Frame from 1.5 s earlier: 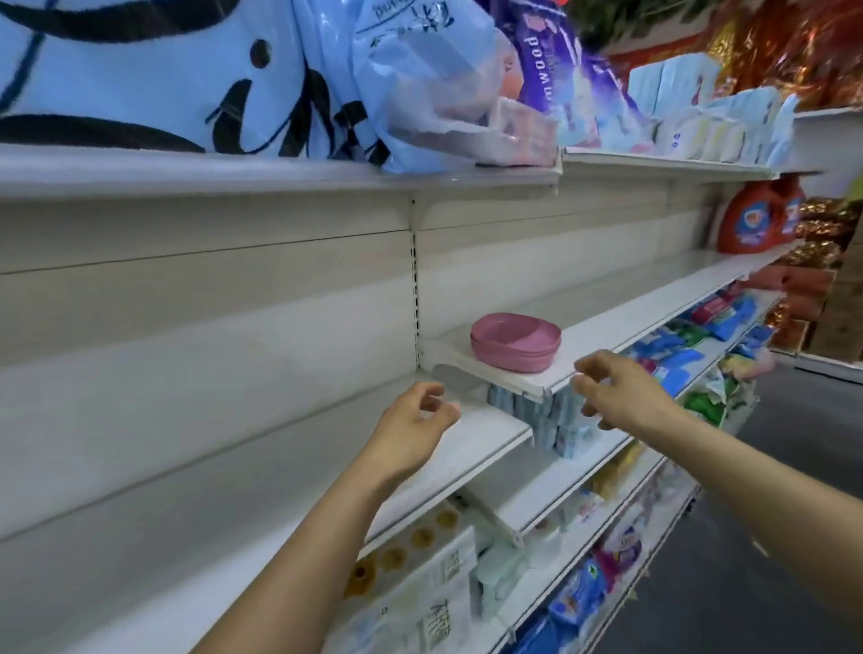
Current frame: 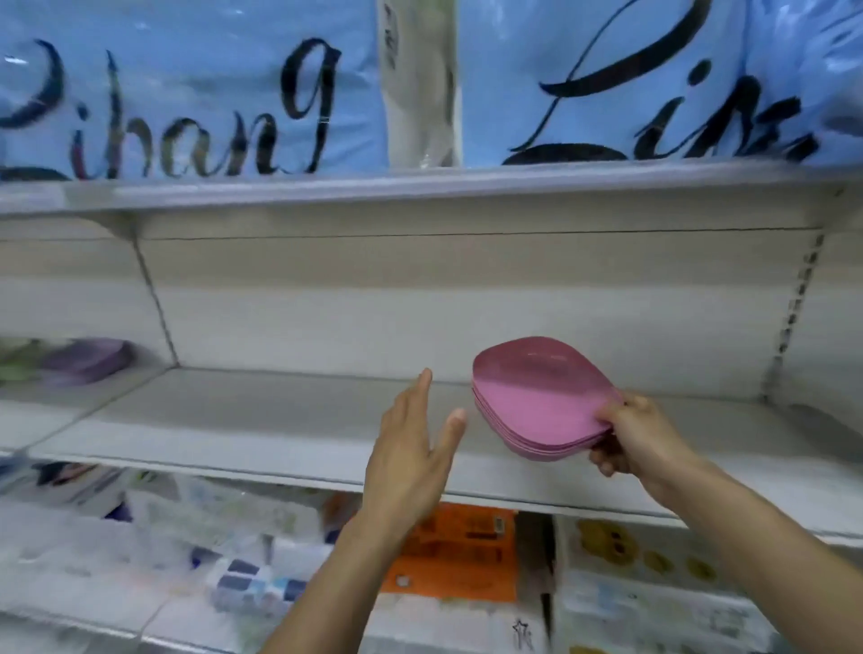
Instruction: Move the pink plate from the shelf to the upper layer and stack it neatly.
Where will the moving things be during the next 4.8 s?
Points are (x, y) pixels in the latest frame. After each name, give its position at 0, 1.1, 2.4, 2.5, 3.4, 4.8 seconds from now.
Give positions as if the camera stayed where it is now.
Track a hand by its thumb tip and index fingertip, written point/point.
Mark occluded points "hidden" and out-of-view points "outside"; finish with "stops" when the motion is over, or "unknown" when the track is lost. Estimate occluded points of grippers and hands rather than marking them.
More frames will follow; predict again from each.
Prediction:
stack of pink plates: (542, 396) outside outside outside outside outside
left hand: (463, 407)/(426, 359) outside outside outside outside outside
right hand: (604, 418)/(587, 411) outside outside outside outside outside

